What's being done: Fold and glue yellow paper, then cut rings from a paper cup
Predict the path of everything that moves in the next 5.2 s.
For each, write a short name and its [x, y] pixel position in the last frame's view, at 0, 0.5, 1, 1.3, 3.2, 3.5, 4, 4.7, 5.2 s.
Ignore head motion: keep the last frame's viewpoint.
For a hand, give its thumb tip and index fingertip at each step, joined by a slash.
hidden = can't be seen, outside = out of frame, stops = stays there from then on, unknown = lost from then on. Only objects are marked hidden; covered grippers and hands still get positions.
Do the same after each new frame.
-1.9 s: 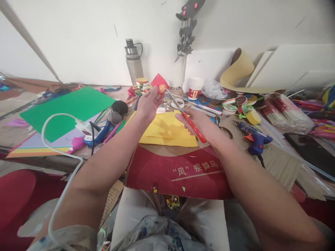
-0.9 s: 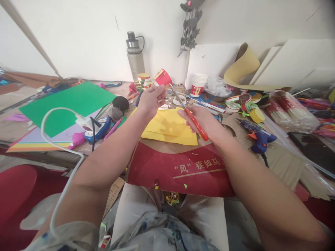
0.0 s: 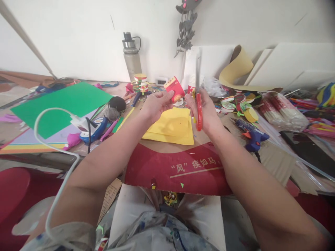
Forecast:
red paper cup: [175, 88] [159, 79] [159, 81] [159, 81] [157, 83] [156, 83] [158, 83] stops
red-handled scissors: [198, 96] [184, 112] [184, 112] [183, 112] [178, 115] [181, 113] stops
left hand: [178, 87]/[172, 94] [160, 79]/[157, 84] [160, 81]/[158, 86] [161, 82]/[158, 86] [158, 81]/[150, 91] [156, 83]/[149, 92] [157, 82]/[151, 90] [164, 89]/[156, 90] [164, 87]/[154, 90]
right hand: [180, 93]/[185, 95] [169, 111]/[180, 121] [168, 111]/[179, 123] [169, 112]/[178, 122] [171, 116]/[177, 122] [169, 113]/[180, 120] [166, 114]/[181, 122] [168, 110]/[177, 122] [169, 112]/[177, 121]

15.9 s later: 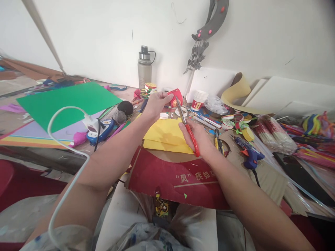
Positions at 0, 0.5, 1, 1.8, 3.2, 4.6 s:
left hand: [179, 93]/[171, 99] [178, 92]/[170, 100] [177, 91]/[167, 98] [182, 93]/[172, 100] [177, 90]/[173, 98] [186, 95]/[174, 103]

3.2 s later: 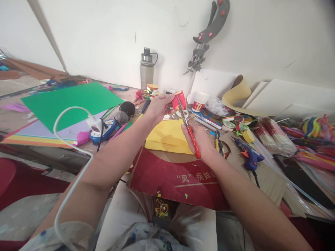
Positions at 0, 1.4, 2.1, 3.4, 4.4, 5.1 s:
left hand: [178, 92]/[174, 100] [187, 97]/[176, 104] [183, 91]/[174, 102] [184, 94]/[174, 103] stops

